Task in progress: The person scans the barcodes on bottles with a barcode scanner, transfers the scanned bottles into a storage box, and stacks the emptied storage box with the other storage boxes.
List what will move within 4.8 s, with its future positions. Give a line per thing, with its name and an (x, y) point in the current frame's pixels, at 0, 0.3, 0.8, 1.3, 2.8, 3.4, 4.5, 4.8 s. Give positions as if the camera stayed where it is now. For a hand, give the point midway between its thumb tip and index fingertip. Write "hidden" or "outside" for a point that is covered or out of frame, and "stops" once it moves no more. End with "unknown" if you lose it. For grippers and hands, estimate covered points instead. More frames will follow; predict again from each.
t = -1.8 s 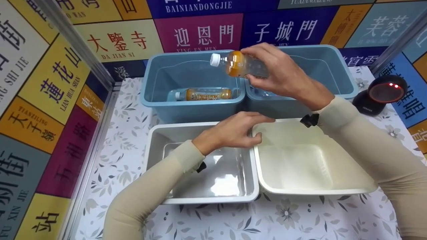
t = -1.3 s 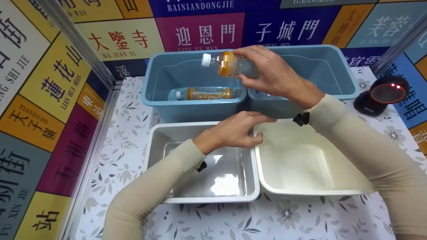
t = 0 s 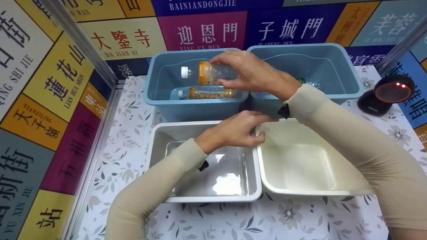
clear bottle with orange label and white cap: (210, 73) (203, 72) (198, 72) (194, 72) (207, 90) stops
right hand: (219, 71) (213, 71) (208, 71) (203, 71) (209, 72) (218, 71) (241, 70) (248, 73)

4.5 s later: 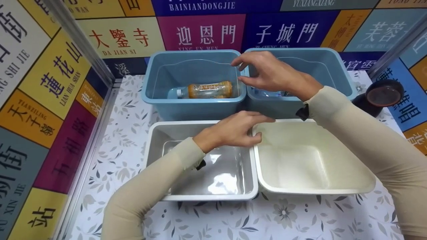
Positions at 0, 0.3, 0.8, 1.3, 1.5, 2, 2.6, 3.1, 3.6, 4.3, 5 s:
right hand: (240, 71) (246, 74) (261, 75) (278, 73) (286, 74) (303, 79) (315, 86) (321, 94) (332, 103) (345, 116) (351, 117)

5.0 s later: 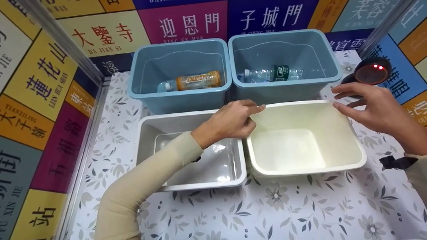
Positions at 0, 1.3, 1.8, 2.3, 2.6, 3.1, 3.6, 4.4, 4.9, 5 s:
cream plastic storage box: (304, 139) (311, 138) (311, 136) (314, 132) (318, 127) (325, 120) (323, 110) (290, 104) (254, 107) (247, 109)
left hand: (262, 110) (271, 112) (269, 109) (271, 103) (272, 95) (273, 82) (266, 69) (234, 62) (201, 65) (193, 67)
right hand: (336, 97) (343, 107) (343, 109) (348, 105) (358, 98) (371, 86) (379, 75) (343, 70) (311, 71) (303, 72)

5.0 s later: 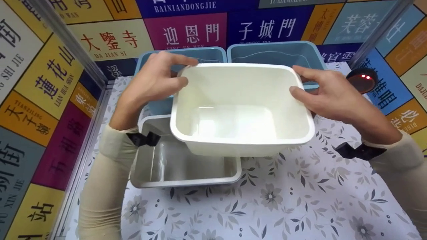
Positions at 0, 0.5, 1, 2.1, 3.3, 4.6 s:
cream plastic storage box: (242, 107) (214, 114) (196, 122) (181, 131) (182, 140) (186, 146)
left hand: (194, 69) (171, 77) (154, 85) (140, 96) (147, 108) (152, 116)
right hand: (293, 76) (268, 80) (250, 84) (233, 95) (231, 113) (231, 119)

